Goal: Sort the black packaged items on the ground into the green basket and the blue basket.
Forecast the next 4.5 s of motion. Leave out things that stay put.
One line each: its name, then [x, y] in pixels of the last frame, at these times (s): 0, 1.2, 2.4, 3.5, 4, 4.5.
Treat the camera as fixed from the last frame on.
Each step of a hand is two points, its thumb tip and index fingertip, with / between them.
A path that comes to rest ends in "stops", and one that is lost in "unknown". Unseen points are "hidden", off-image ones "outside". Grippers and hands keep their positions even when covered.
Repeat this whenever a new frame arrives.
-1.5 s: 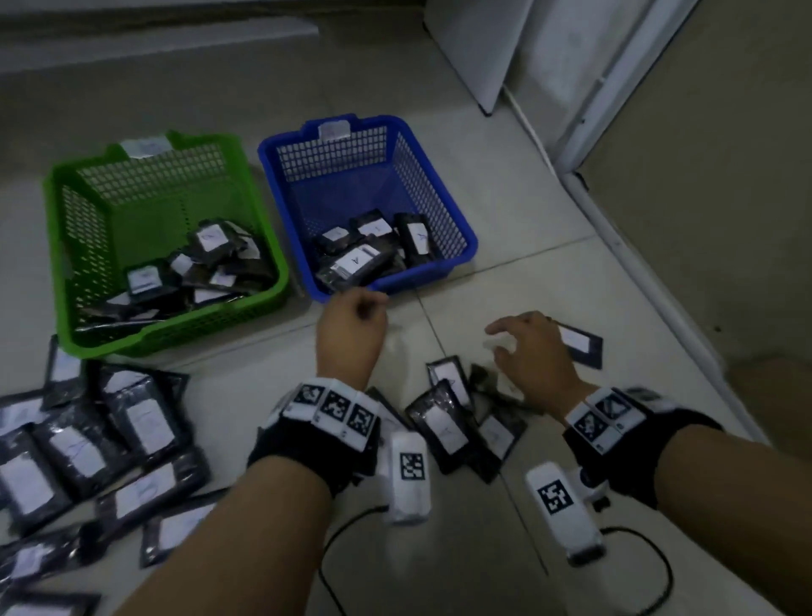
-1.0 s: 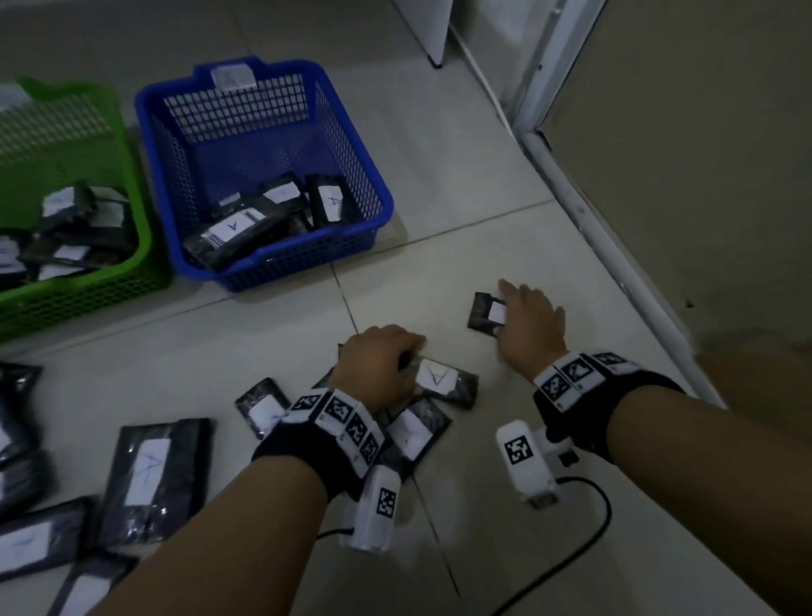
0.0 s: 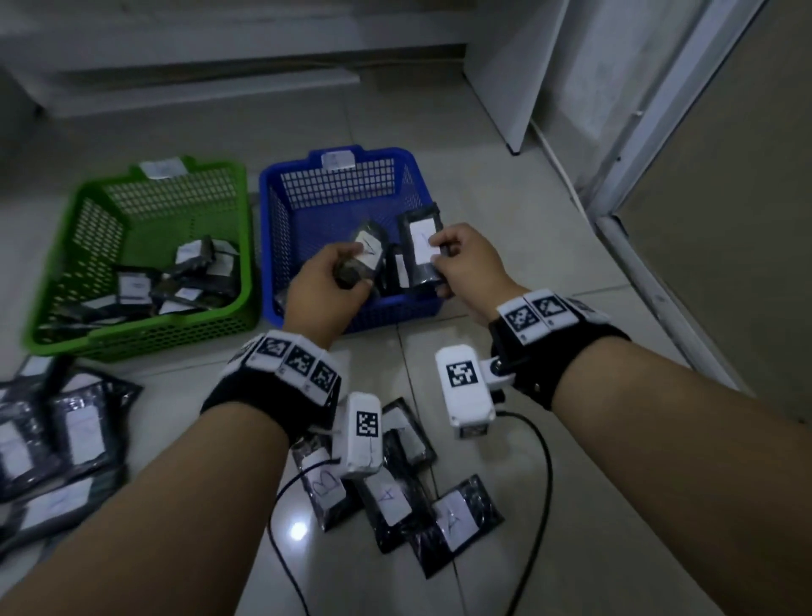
black packet with white label: [422, 243] [408, 270] hidden hidden hidden hidden
black packet labelled A: [390, 498] [391, 491] [331, 265] [309, 230] stops
black packet labelled A: [403, 429] [394, 426] [400, 243] [404, 259] stops
black packet labelled B: [325, 483] [325, 483] [325, 483] [317, 487] [263, 449] [114, 317]
black packet labelled A: [454, 521] [454, 521] [454, 521] [428, 533] [362, 429] [279, 266]
left hand: [370, 282]/[360, 252] [364, 503]/[343, 465] [322, 286]/[315, 260] [336, 525]/[295, 437] [265, 441]/[240, 398] [117, 322]/[97, 302]
right hand: [436, 260]/[428, 246] [403, 449]/[403, 399] [416, 262]/[413, 252] [449, 540]/[430, 491] [358, 422]/[366, 407] [290, 278]/[292, 252]

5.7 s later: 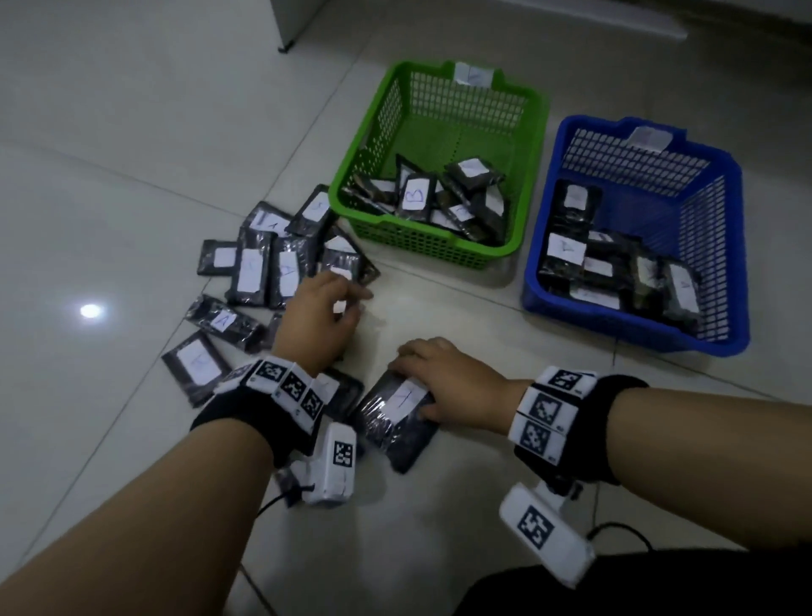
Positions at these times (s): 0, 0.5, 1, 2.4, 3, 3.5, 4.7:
large black packet labelled A: [400, 413] [406, 401] [418, 324] [623, 212] stops
black packet labelled A: [332, 390] [321, 389] [344, 378] [585, 201] [577, 201] stops
black packet labelled B: [314, 335] [314, 335] [314, 335] [314, 335] [314, 335] [315, 337] [386, 181]
black packet labelled B: [340, 273] [340, 273] [340, 273] [340, 273] [340, 273] [335, 291] [445, 185]
left hand: [358, 308]/[366, 299] [311, 410]/[321, 364] [341, 407]/[341, 355] [589, 220]/[583, 211] [345, 279]/[355, 265] [309, 361]/[299, 312] [369, 204]/[373, 183]
right hand: [421, 413]/[393, 368] [413, 405]/[399, 370] [430, 323]/[422, 305] [641, 231]/[630, 233] [453, 288]/[440, 262] [334, 308]/[324, 242] [456, 202]/[453, 193]

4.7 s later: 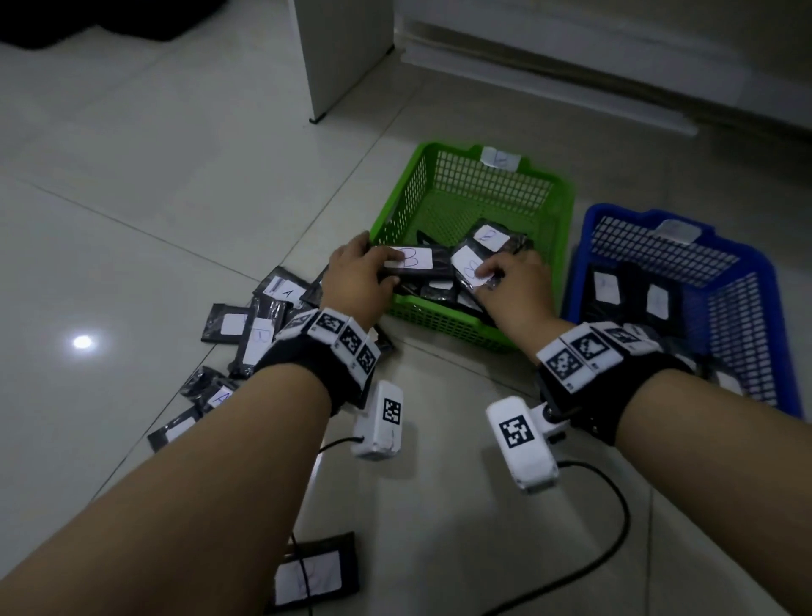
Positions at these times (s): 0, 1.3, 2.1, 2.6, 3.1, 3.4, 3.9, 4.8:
black packet labelled B: [412, 260] [393, 257] stops
black packet labelled B: [472, 267] [450, 279] stops
black packet labelled A: hidden [313, 356] [410, 287] [563, 289] [612, 299] [607, 290] stops
black packet labelled B: hidden [355, 335] [467, 270] [474, 263] stops
black packet labelled B: [259, 338] [259, 338] [259, 338] [259, 338] [259, 338] [259, 338] [259, 338] [255, 300]
black packet labelled B: hidden hidden [312, 345] [312, 345] [312, 345] [318, 350] [332, 359] [328, 327]
left hand: [392, 281]/[397, 259] [308, 369]/[286, 357] [397, 308]/[384, 276] [571, 317]/[556, 280] [610, 327]/[603, 303] [515, 348]/[540, 333] [309, 361]/[341, 325] [274, 305]/[265, 293]
right hand: [483, 286]/[480, 276] [358, 360]/[359, 346] [483, 291]/[482, 270] [613, 378]/[614, 365] [613, 400]/[625, 386] [587, 395]/[607, 368] [351, 381]/[364, 354] [343, 335]/[353, 333]

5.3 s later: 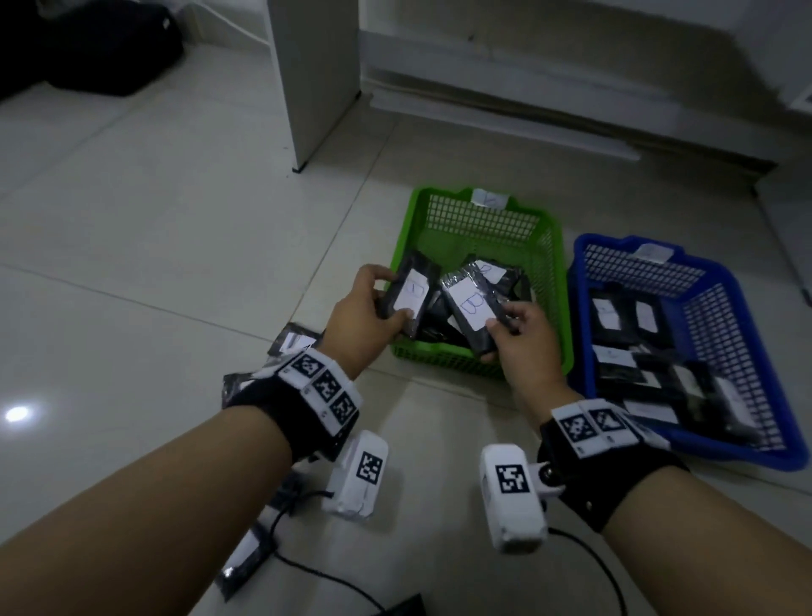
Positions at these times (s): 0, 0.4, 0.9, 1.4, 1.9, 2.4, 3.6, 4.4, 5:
black packet labelled B: [244, 556] [244, 556] [234, 550] [225, 544] [230, 534] [388, 353] [510, 328] stops
slim black packet labelled A: [267, 479] [267, 479] [267, 479] [260, 478] [279, 463] [446, 346] [660, 342] stops
black packet labelled B: [406, 607] [406, 607] [406, 607] [406, 607] [406, 607] [406, 607] [406, 607] [321, 559] [240, 472]
black packet labelled A: [237, 386] [237, 386] [237, 386] [237, 386] [237, 386] [237, 386] [237, 386] [237, 386] [260, 396]
left hand: [408, 313]/[393, 278] [427, 326]/[410, 285] [330, 387]/[341, 366] [231, 550]/[211, 474] [240, 514]/[217, 491] [369, 339]/[373, 312] [470, 414]/[462, 365] [338, 614]/[297, 572] [252, 504]/[212, 472]
right hand: [490, 320]/[499, 308] [477, 324]/[496, 318] [420, 395]/[407, 383] [274, 497]/[293, 455] [295, 481]/[301, 470] [455, 370]/[453, 364] [601, 410]/[580, 391] [337, 455]/[312, 441] [281, 408]/[266, 369]

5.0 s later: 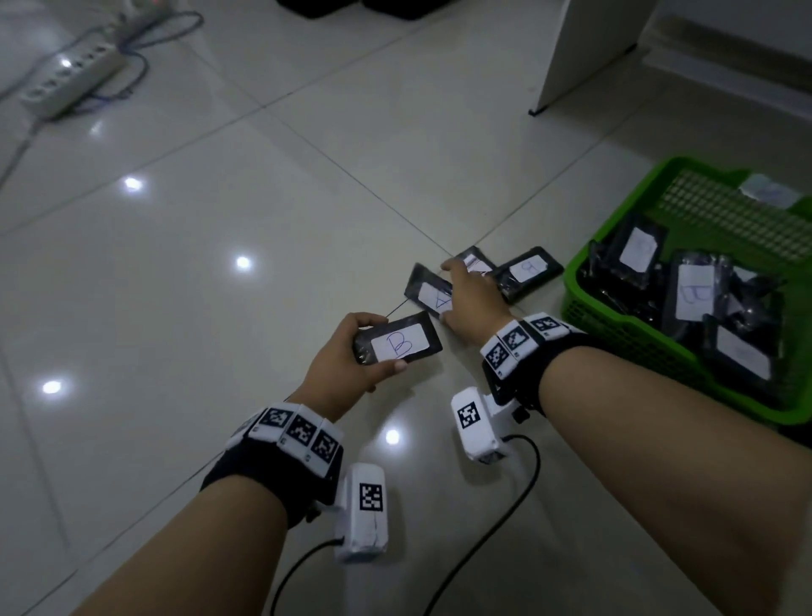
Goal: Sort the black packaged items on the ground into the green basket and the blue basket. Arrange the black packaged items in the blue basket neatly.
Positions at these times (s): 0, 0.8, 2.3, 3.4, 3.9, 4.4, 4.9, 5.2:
black packet labelled B: [400, 342] [703, 284] [697, 280] stops
black packet labelled A: [431, 295] outside outside stops
black packet labelled A: [475, 263] [475, 263] [475, 263] [547, 168] [672, 189] [792, 204] outside outside
black packet labelled B: [527, 271] [527, 271] [529, 270] [627, 187] [699, 258] [806, 328] stops
left hand: [403, 366]/[385, 327] [699, 296]/[694, 267] [491, 249]/[506, 233] [532, 172]/[536, 139] [660, 184]/[647, 155] [766, 197]/[754, 161] outside outside
right hand: [443, 314]/[444, 276] outside [557, 252]/[551, 231] [651, 184]/[648, 169] [723, 244]/[716, 235] outside outside outside

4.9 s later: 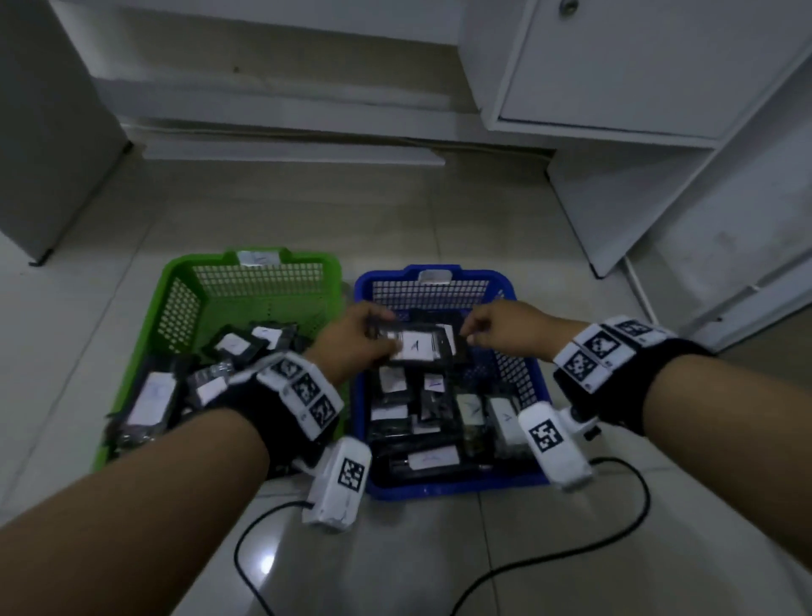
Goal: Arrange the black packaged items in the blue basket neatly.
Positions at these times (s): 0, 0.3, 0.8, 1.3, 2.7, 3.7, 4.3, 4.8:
large black packet labelled A: [440, 330] [440, 330] [440, 330] [460, 318] [477, 318] [477, 318] [457, 332] [445, 313]
slim black packet labelled A: [434, 384] [434, 384] [434, 384] [434, 384] [434, 384] [447, 369] [434, 387] hidden
black packet labelled A: [414, 344] [441, 373] [429, 359] [443, 342] [465, 320] [477, 320] [475, 310] [480, 311]
left hand: [402, 348]/[393, 325] [420, 378]/[410, 355] [391, 352]/[398, 335] [410, 353]/[407, 328] [408, 344]/[398, 321] [411, 350]/[398, 325] [421, 357]/[404, 328] [417, 361]/[401, 335]
right hand: [466, 340]/[461, 337] [472, 350]/[465, 351] [442, 347]/[449, 317] [466, 335]/[457, 320] [467, 337]/[465, 311] [442, 351]/[441, 350] [467, 349]/[462, 333] [407, 336]/[409, 341]

